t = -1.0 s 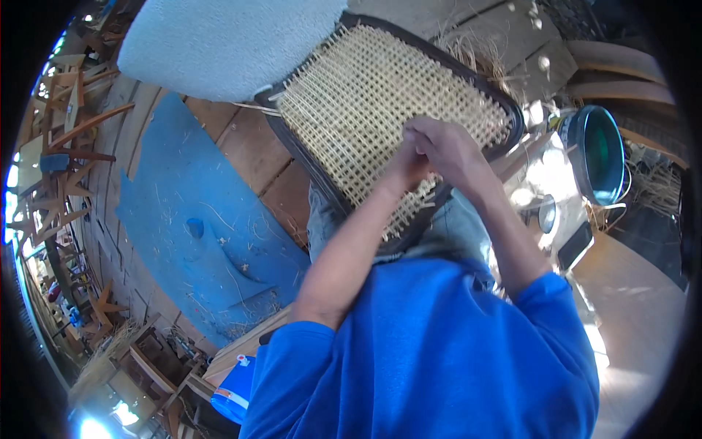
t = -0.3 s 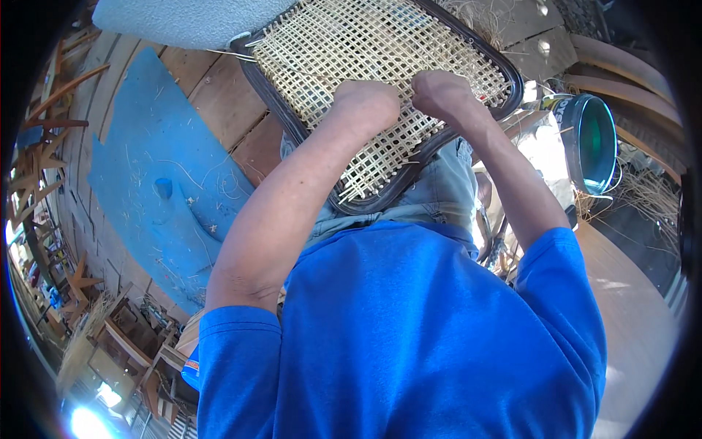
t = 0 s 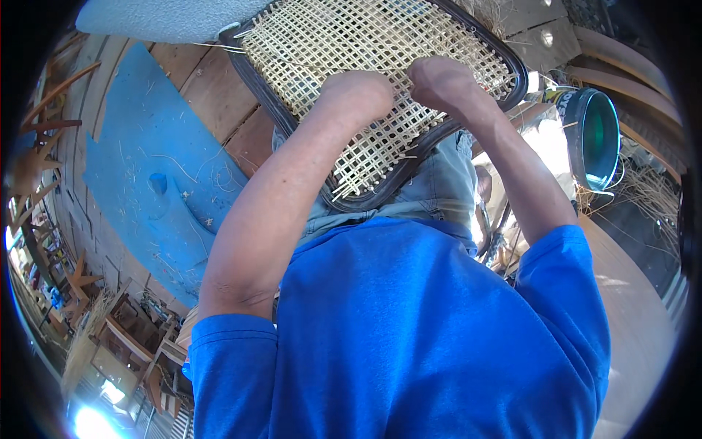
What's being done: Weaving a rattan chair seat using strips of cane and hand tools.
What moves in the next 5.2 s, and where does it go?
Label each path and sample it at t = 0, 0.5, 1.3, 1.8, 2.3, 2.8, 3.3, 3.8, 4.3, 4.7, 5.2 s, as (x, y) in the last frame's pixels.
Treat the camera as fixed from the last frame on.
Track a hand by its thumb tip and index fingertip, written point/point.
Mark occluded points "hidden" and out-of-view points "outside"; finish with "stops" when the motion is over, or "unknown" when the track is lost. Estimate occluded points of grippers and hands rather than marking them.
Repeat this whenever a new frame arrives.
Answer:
small metal weaving tool: hidden (394, 90) hidden hidden (355, 88) (373, 92) (354, 84) hidden hidden hidden hidden
left hand: (374, 104)/(368, 105) (380, 106)/(375, 109) (370, 98)/(357, 101) (371, 117)/(374, 113) (333, 107)/(326, 107) (343, 97)/(338, 99) (335, 92)/(329, 92) (367, 103)/(356, 102) (365, 105)/(359, 102) (368, 112)/(367, 111) (365, 107)/(362, 106)
right hand: (420, 87)/(420, 85) (402, 93)/(404, 88) (405, 85)/(408, 84) (406, 85)/(407, 80) (402, 90)/(401, 81) (404, 95)/(403, 91) (385, 79)/(394, 82) (384, 93)/(389, 91) (385, 81)/(402, 84) (408, 87)/(417, 89) (396, 84)/(403, 85)

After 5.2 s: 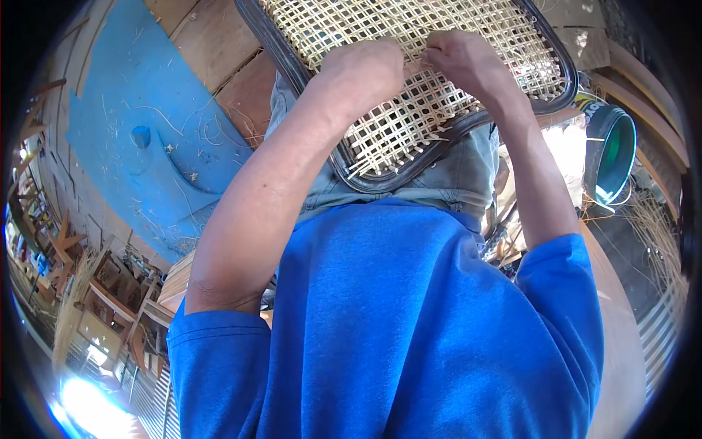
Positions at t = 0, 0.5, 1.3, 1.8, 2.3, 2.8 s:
small metal weaving tool: hidden (362, 43) (323, 38) (246, 39) outside hidden
thin cane strip: (415, 64) (394, 48) (385, 53) (336, 50) (285, 17) (415, 6)
left hand: (389, 69)/(383, 67) (334, 51)/(331, 52) (300, 45)/(292, 48) (235, 49)/(225, 56) (217, 11)/(207, 25) (410, 52)/(409, 49)
right hand: (427, 50)/(434, 52) (429, 63)/(427, 48) (459, 69)/(463, 63) (450, 76)/(455, 72) (349, 28)/(347, 22) (427, 0)/outside

